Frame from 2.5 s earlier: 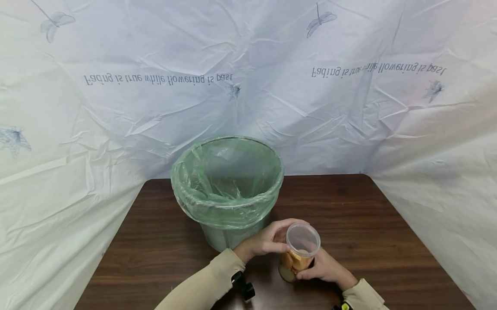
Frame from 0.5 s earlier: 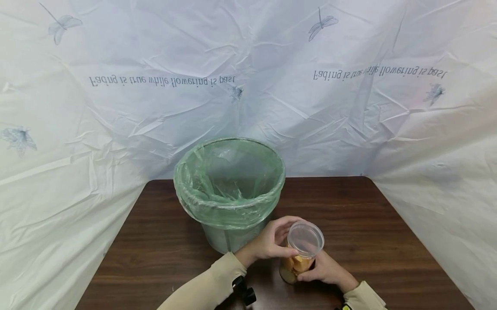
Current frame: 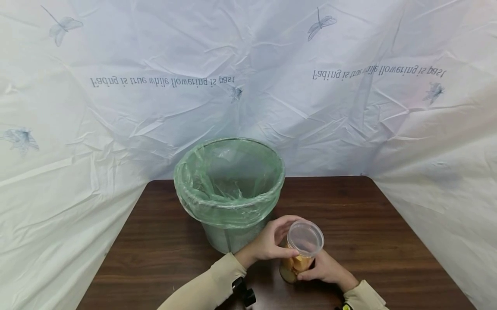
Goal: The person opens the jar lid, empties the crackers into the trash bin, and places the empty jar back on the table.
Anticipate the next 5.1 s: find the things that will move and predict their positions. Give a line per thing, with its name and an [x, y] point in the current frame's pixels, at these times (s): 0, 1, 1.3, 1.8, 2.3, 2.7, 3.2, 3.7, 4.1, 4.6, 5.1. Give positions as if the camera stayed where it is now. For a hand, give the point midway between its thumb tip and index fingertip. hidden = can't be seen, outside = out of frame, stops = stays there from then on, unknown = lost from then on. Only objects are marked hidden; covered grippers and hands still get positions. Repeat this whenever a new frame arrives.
clear round plastic jar lid: [306, 238] [297, 235] [295, 236] [294, 236] [292, 237] [290, 239] [287, 242] [285, 246] [284, 248] [284, 253] [283, 256]
left hand: [304, 238] [295, 237] [293, 237] [291, 237] [290, 237] [288, 240] [286, 242] [283, 247] [282, 248] [282, 254] [280, 259]
right hand: [297, 265] [297, 264] [297, 264] [297, 264] [297, 263] [297, 262] [299, 259] [300, 257] stops

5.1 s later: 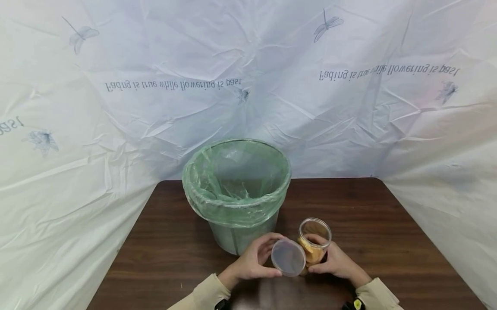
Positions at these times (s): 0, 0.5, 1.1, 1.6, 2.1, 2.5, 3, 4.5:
clear round plastic jar lid: [288, 257] [287, 259] [286, 259] [286, 261] [285, 261] [285, 262] [284, 262] [284, 267]
left hand: [286, 259] [284, 260] [283, 261] [283, 261] [285, 262] [286, 264] [285, 264] [285, 270]

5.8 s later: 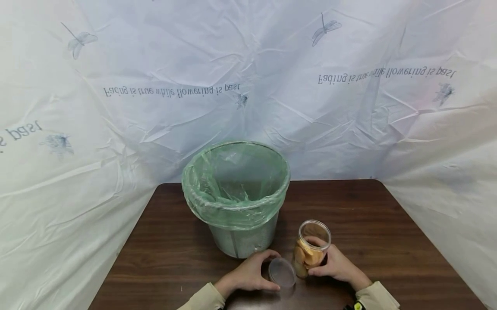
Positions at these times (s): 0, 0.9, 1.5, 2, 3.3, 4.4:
left hand: [283, 276] [283, 278] [283, 280] [284, 280] [283, 271] [285, 266]

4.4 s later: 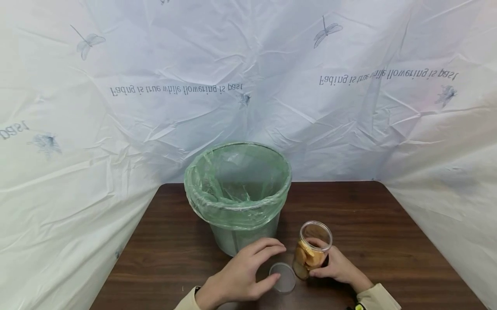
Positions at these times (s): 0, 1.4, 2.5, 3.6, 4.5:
left hand: [286, 266] [234, 223] [201, 189] [196, 178] [195, 179]

